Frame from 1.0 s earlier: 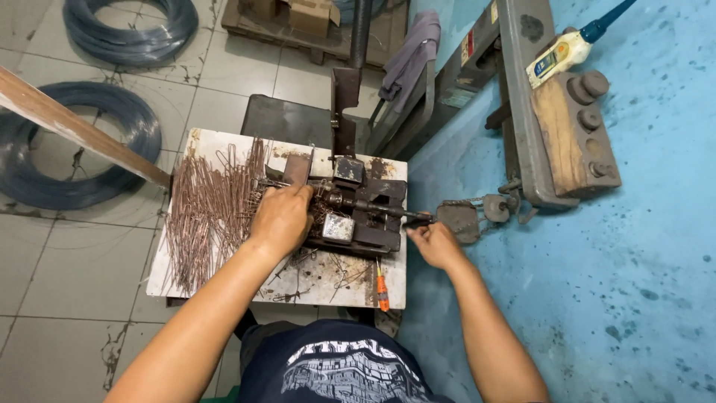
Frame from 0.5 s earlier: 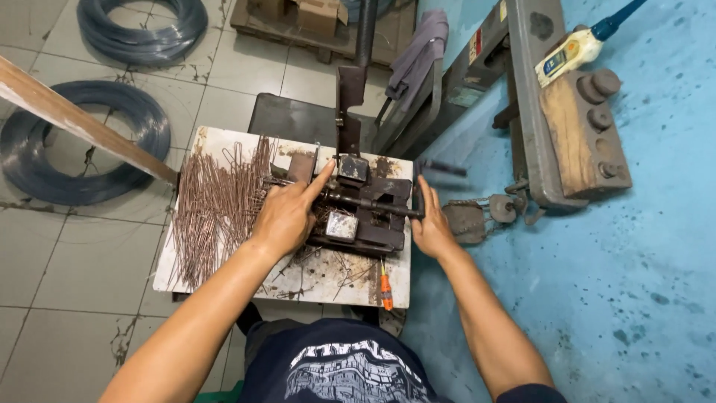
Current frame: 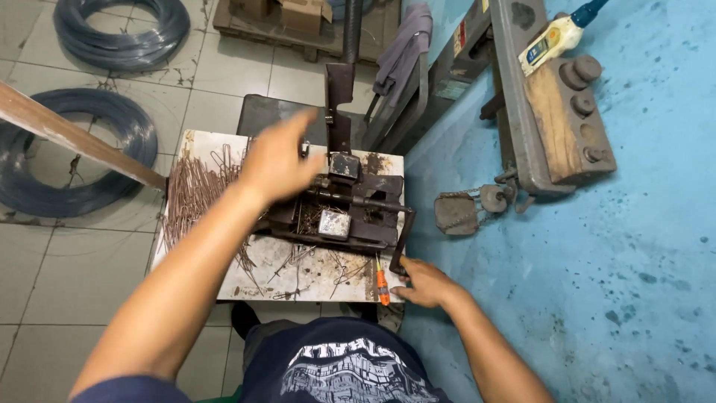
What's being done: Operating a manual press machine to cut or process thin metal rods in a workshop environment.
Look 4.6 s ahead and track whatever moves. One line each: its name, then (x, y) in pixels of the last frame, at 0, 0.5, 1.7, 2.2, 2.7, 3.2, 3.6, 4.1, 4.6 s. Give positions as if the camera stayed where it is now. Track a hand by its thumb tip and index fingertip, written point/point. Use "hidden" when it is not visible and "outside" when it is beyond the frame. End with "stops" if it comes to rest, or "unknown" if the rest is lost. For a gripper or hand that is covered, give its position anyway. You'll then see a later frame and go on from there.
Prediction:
black metal crank handle: (403, 237) (429, 228) (425, 197) (409, 230) (414, 181) (422, 212) (408, 200) (427, 212) (411, 186)
hinged press lever with black handle: (346, 69) (360, 90) (341, 215) (343, 212) stops
left hand: (324, 156)/(316, 113) (395, 45)/(390, 18) (351, 303)/(344, 301) (347, 300)/(344, 298) (348, 300)/(344, 299) (347, 300)/(345, 299) (349, 295)/(346, 296) (350, 297)/(351, 295) (355, 292)/(352, 292)
right hand: (396, 291)/(400, 267) (459, 264)/(452, 245) (471, 189)/(473, 181) (403, 289)/(408, 280) (418, 151)/(419, 147) (462, 257)/(463, 251) (411, 193)/(418, 197) (458, 246)/(456, 240) (413, 167)/(412, 158)

